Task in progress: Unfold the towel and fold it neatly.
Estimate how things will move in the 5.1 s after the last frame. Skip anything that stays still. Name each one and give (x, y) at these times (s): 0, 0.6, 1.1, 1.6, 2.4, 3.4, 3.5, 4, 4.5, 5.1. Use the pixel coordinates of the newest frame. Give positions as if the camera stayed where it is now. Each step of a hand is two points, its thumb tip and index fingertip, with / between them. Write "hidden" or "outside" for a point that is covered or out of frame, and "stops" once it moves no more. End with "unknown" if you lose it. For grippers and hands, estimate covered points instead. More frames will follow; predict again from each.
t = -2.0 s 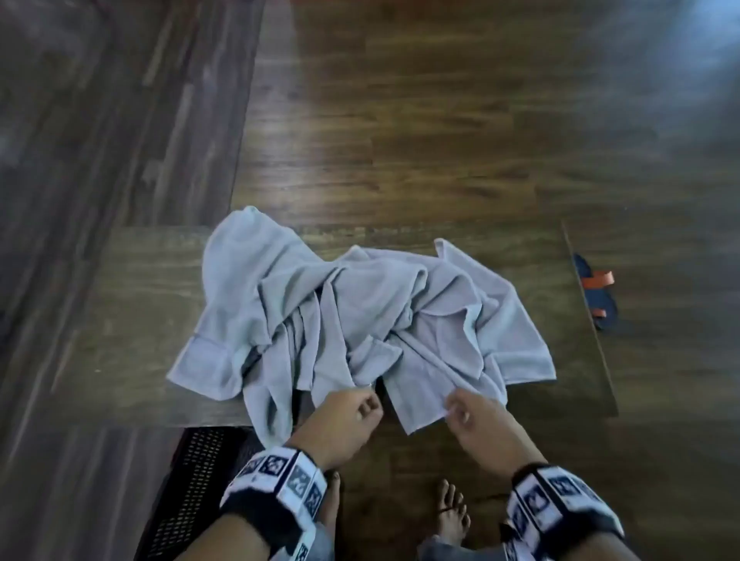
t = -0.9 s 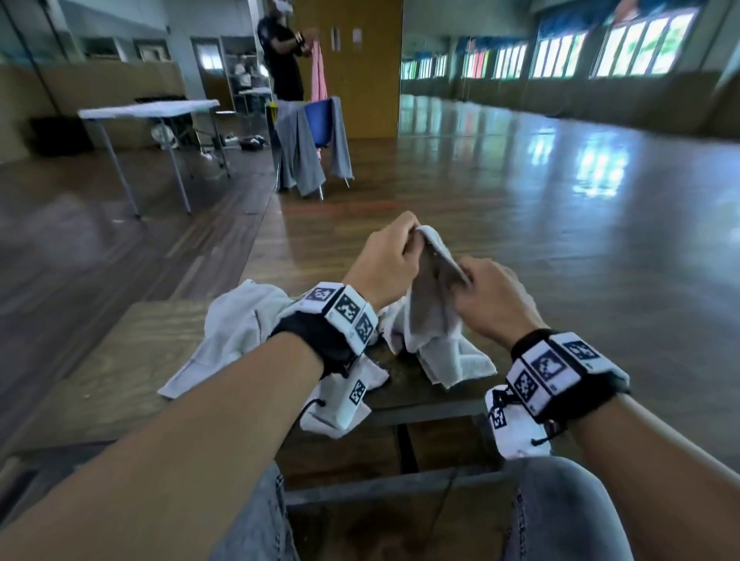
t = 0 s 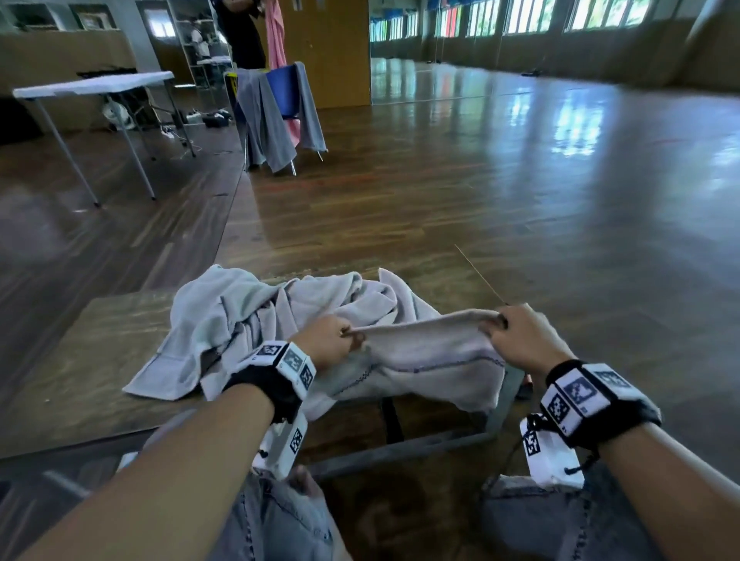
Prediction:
light grey towel with checkered stripe: (425, 356) (425, 361) (384, 182) (322, 223) (341, 254) (363, 306) (364, 312) (365, 317) (371, 315) (378, 315)
left hand: (360, 333)/(342, 348) (405, 335)/(400, 343) (347, 176)/(352, 174) (258, 201)/(270, 199) (261, 251)/(253, 265) (296, 253)/(289, 256) (302, 253)/(297, 257) (313, 263)/(306, 271) (345, 267)/(343, 265) (385, 265)/(383, 267)
right hand: (487, 325)/(497, 340) (435, 330)/(453, 335) (391, 137)/(395, 147) (376, 191)/(370, 189) (410, 234)/(405, 238) (405, 240)/(412, 241) (402, 245)/(408, 247) (402, 261)/(406, 263) (392, 288)/(394, 284) (390, 275)/(394, 269)

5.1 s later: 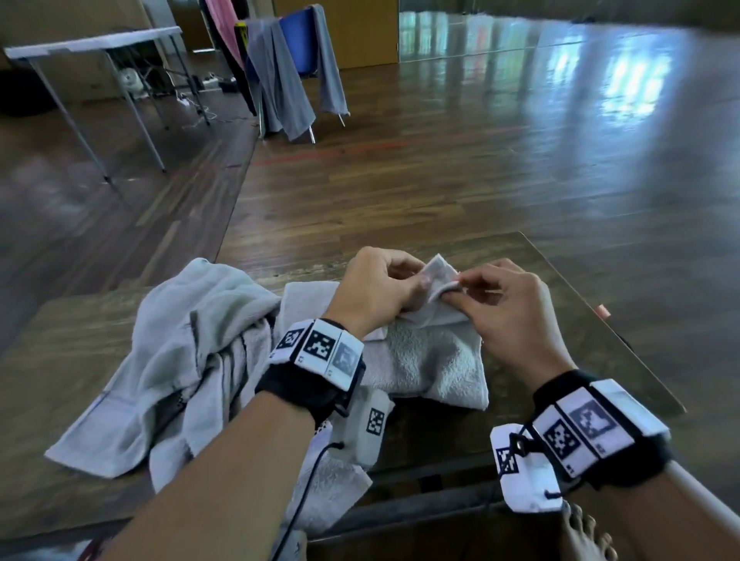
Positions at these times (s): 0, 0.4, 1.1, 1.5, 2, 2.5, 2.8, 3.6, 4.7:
light grey towel with checkered stripe: (419, 347) (425, 352) (429, 356) (427, 326) (417, 334) (414, 334) (416, 334) (524, 353) (528, 373)
left hand: (435, 279)/(431, 280) (456, 283)/(448, 289) (462, 304)/(441, 295) (391, 275)/(378, 285) (337, 280)/(331, 276) (329, 271)/(320, 268) (332, 268)/(327, 273) (424, 373)/(415, 370) (430, 336)/(425, 346)
right hand: (443, 295)/(449, 285) (458, 287)/(462, 282) (454, 287)/(454, 279) (547, 240)/(553, 240) (544, 265)/(549, 263) (544, 262)/(546, 264) (533, 278)/(525, 285) (668, 405)/(668, 410) (659, 369)/(657, 375)

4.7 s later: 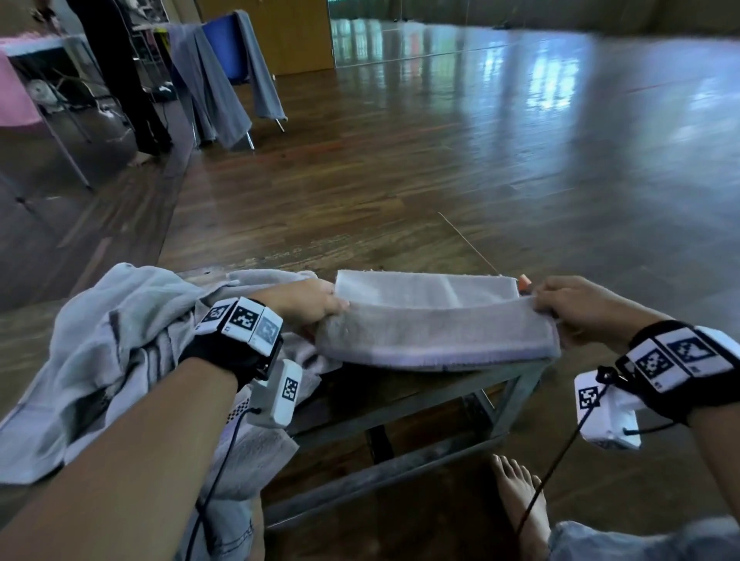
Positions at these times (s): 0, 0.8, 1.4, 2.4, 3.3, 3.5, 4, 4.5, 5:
light grey towel with checkered stripe: (435, 324) (435, 337) (407, 336) (438, 280) (432, 307) (431, 307) (432, 328) (432, 329) (426, 329)
left hand: (347, 303)/(344, 313) (353, 300)/(346, 303) (329, 292)/(324, 294) (345, 299)/(343, 291) (330, 309)/(329, 317) (372, 312)/(374, 308) (414, 342)/(394, 342) (407, 334)/(402, 304) (403, 350)/(377, 299)
right hand: (537, 306)/(535, 311) (508, 298)/(512, 300) (493, 297)/(488, 296) (550, 317)/(546, 301) (537, 332)/(547, 328) (489, 322)/(483, 307) (451, 327)/(464, 345) (411, 341)/(409, 308) (436, 357)/(464, 296)

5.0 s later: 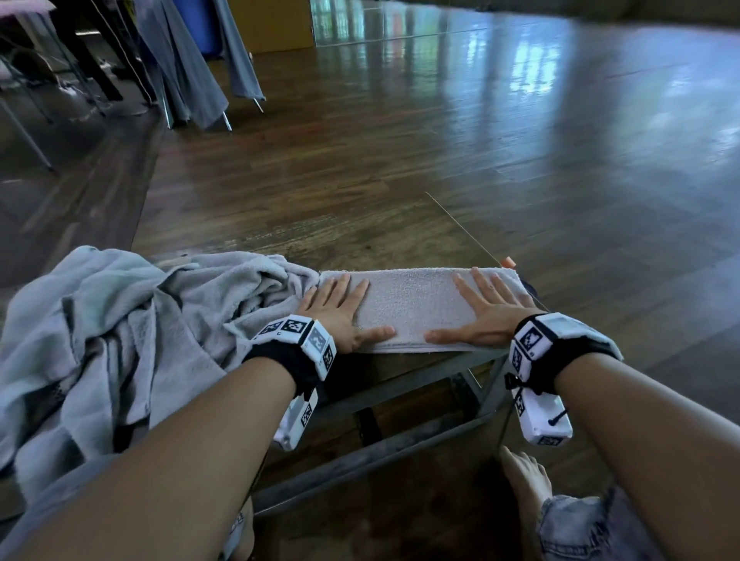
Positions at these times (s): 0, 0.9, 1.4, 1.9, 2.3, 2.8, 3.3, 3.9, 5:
light grey towel with checkered stripe: (416, 308) (422, 279) (422, 273) (423, 273) (428, 271) (418, 272) (400, 331) (402, 322) (405, 319)
left hand: (393, 330)/(366, 280) (361, 292)/(344, 295) (351, 327)/(386, 300) (350, 314)/(380, 309) (382, 280)/(379, 279) (368, 261)/(362, 271) (373, 294)/(355, 307) (371, 272)/(356, 287) (384, 268)/(378, 263)
right hand: (428, 335)/(454, 275) (434, 294)/(438, 271) (459, 304)/(438, 282) (454, 351)/(434, 317) (444, 382)/(433, 301) (450, 309)/(452, 311) (430, 291)/(437, 304) (435, 273)/(448, 286) (419, 302)/(408, 277)

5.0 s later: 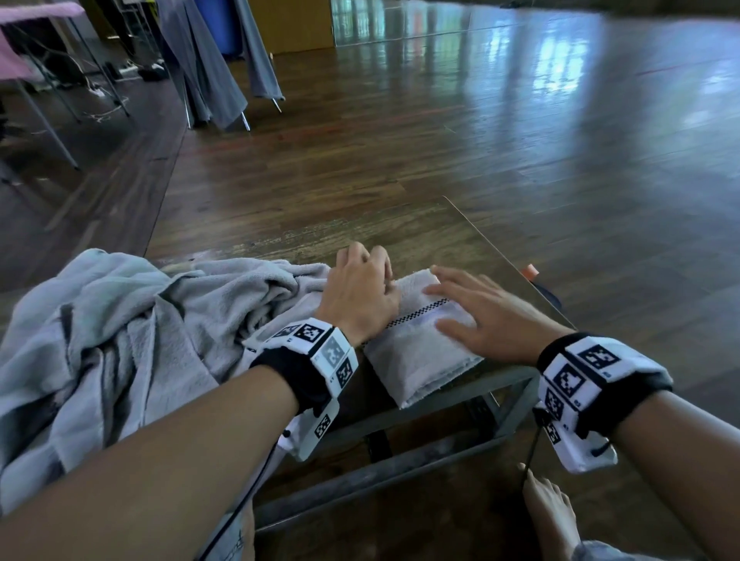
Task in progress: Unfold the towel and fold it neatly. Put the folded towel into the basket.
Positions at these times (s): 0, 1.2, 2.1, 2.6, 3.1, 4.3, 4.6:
light grey towel with checkered stripe: (419, 338) (419, 348) (434, 314) (382, 281) (94, 232) outside outside
left hand: (396, 280)/(390, 275) (417, 323)/(395, 290) (428, 278)/(400, 261) (354, 240)/(338, 227) (24, 225)/outside outside outside
right hand: (434, 320)/(422, 291) (432, 318)/(454, 282) (454, 263)/(489, 258) (413, 287)/(445, 239) (174, 184)/(182, 48) outside outside

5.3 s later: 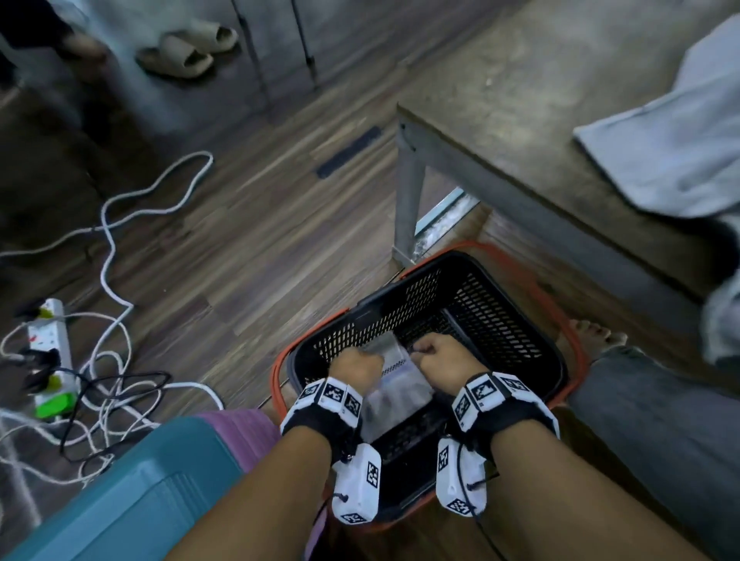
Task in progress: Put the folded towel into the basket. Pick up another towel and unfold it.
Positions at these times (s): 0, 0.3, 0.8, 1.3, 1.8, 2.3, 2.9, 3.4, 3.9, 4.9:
left hand: (380, 357)/(375, 370) (398, 297)/(400, 316) outside outside outside outside outside unknown
right hand: (413, 355)/(412, 350) (426, 274)/(429, 285) unknown

